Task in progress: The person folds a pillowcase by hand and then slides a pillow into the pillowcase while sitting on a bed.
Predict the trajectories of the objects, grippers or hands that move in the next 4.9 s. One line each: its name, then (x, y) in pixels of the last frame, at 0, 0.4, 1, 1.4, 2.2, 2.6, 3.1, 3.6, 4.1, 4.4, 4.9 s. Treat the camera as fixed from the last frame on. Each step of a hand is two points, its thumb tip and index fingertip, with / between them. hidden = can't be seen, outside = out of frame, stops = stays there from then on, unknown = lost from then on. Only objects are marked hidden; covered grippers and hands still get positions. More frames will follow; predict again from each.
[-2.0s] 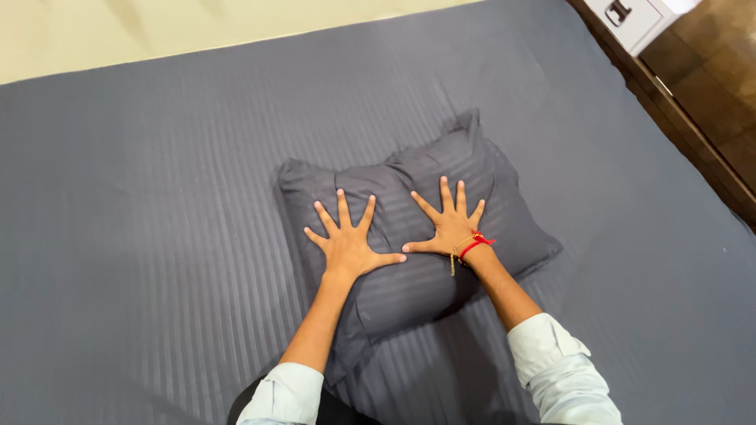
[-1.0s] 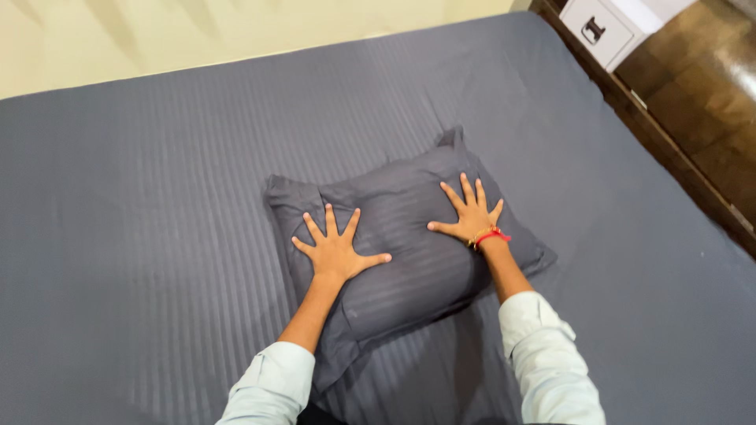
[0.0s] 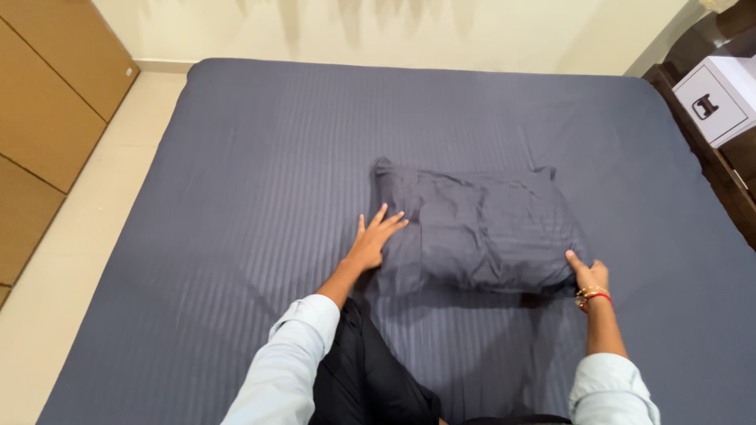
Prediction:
dark gray striped pillow: (475, 230) (479, 224) (456, 216) (443, 229) (475, 233) (492, 249) (499, 249) (716, 270) outside stops
left hand: (378, 252)/(405, 223) (378, 169)/(370, 186) (422, 217)/(406, 183) (423, 226)/(413, 191) (427, 173)/(405, 160) (458, 217)/(431, 203) (487, 213)/(473, 199) (686, 221)/(671, 169) (521, 254)/(514, 215) (521, 237)/(523, 205) (547, 172)/(542, 145)
right hand: (564, 247)/(592, 257) (620, 208)/(628, 219) (443, 236)/(461, 203) (484, 227)/(515, 204) (609, 302)/(615, 300) (588, 321)/(633, 328) (600, 318)/(626, 325) outside (598, 353)/(649, 339) (561, 292)/(581, 265) (578, 174)/(599, 153)

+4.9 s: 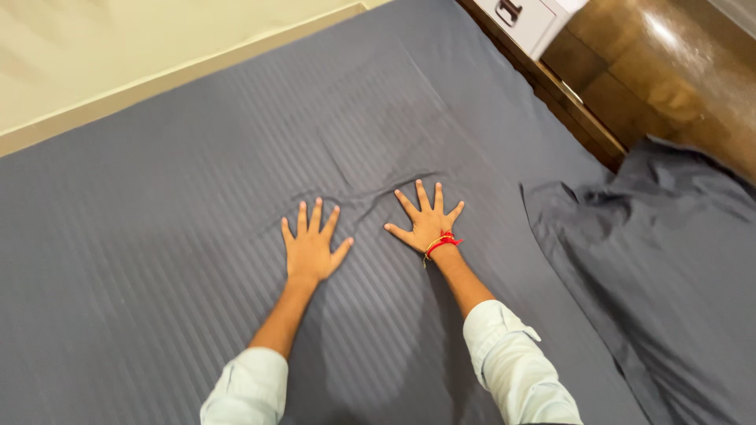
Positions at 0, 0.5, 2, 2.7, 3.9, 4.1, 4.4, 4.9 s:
left hand: (352, 242)/(335, 208) (364, 220)/(336, 190) (358, 246)/(339, 216) (400, 387)/(387, 349) outside outside outside outside
right hand: (385, 229)/(398, 191) (376, 177)/(386, 143) (393, 242)/(411, 205) outside/(498, 378) outside outside outside outside

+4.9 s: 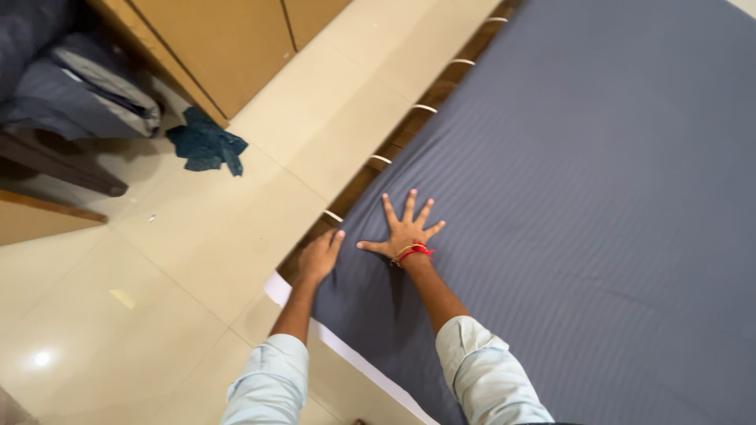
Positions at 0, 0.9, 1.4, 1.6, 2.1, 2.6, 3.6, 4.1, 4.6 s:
left hand: (342, 234)/(336, 230) (269, 226)/(256, 216) (120, 167)/(98, 167) (68, 155)/(53, 158) (29, 95)/(24, 102) outside outside outside outside
right hand: (359, 249)/(386, 197) (320, 217)/(343, 185) (166, 130)/(181, 105) (115, 106)/(132, 86) (45, 72)/(62, 58) outside outside outside outside

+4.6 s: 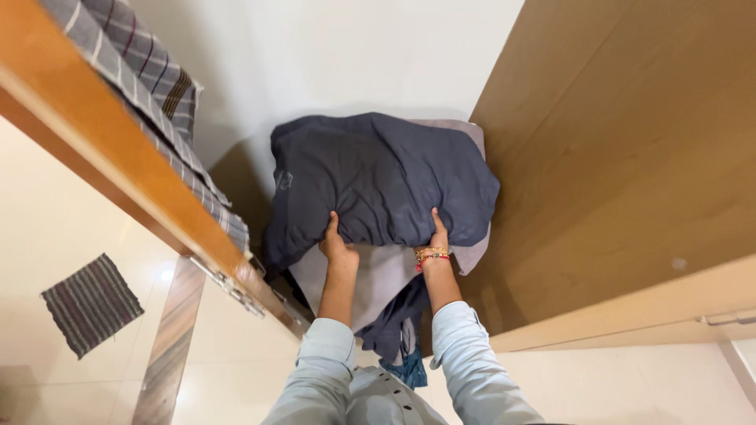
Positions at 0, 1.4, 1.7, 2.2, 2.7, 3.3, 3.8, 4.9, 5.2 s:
dark gray pillowcase with logo: (378, 183) outside outside outside outside outside outside outside outside
beige pillowcase: (463, 136) outside outside outside hidden hidden hidden hidden hidden
left hand: (334, 213)/(332, 218) (414, 371)/(409, 356) outside outside outside outside outside outside outside
right hand: (434, 208)/(423, 208) outside outside outside outside outside outside outside outside

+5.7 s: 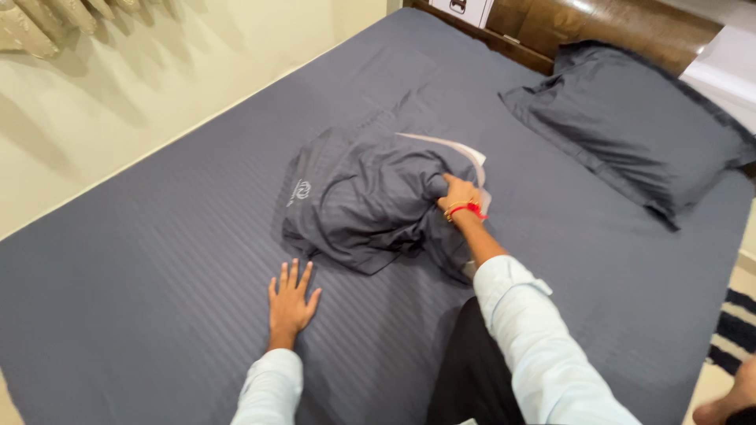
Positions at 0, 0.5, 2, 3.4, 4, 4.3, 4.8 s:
dark gray pillowcase with logo: (376, 203) (393, 191) (450, 216) (292, 292) (308, 263) stops
beige pillowcase: (470, 159) (470, 159) (470, 159) (455, 220) (439, 204) (449, 185) (506, 178)
white dotted pillow: (463, 149) (463, 149) (463, 149) (463, 149) (441, 150) (440, 133) (427, 211)
left hand: (320, 290)/(309, 262) (322, 281)/(309, 258) (465, 261)/(436, 230) (185, 313)/(157, 320) (331, 222)/(283, 212) (324, 220)/(304, 225) (395, 221)/(388, 222)
right hand: (444, 200)/(445, 175) (452, 184)/(453, 153) (460, 241)/(461, 240) (475, 232)/(500, 199) (474, 227)/(507, 196) (485, 196)/(513, 167) (502, 193)/(530, 183)

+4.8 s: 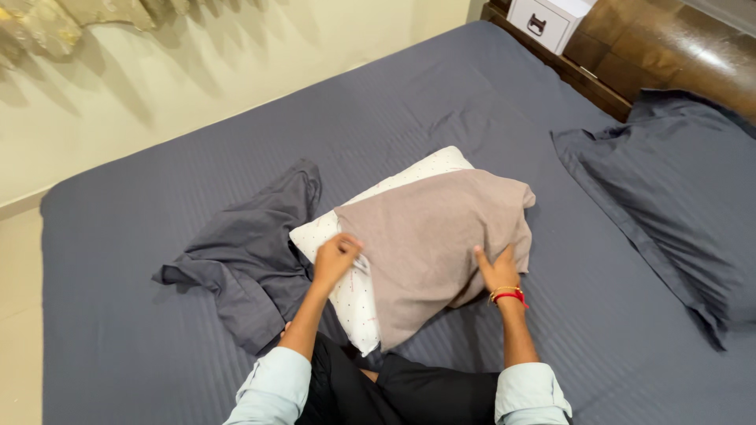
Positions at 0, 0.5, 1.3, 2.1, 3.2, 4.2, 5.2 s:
beige pillowcase: (435, 242) (436, 253) (460, 273) (452, 254) (428, 231) (424, 202) (418, 209)
white dotted pillow: (372, 248) (375, 252) (415, 320) (415, 320) (424, 366) (412, 369) (394, 366)
left hand: (361, 246)/(357, 245) (351, 237)/(334, 213) (395, 324)/(399, 299) (364, 242)/(362, 232) (358, 270)/(359, 252) (365, 245)/(363, 238) (373, 252)/(366, 251)
right hand: (474, 249)/(510, 246) (450, 281)/(485, 279) (456, 338)/(463, 316) (518, 309)/(519, 311) (499, 309)/(494, 290) (447, 286)/(455, 274) (391, 284)/(416, 274)

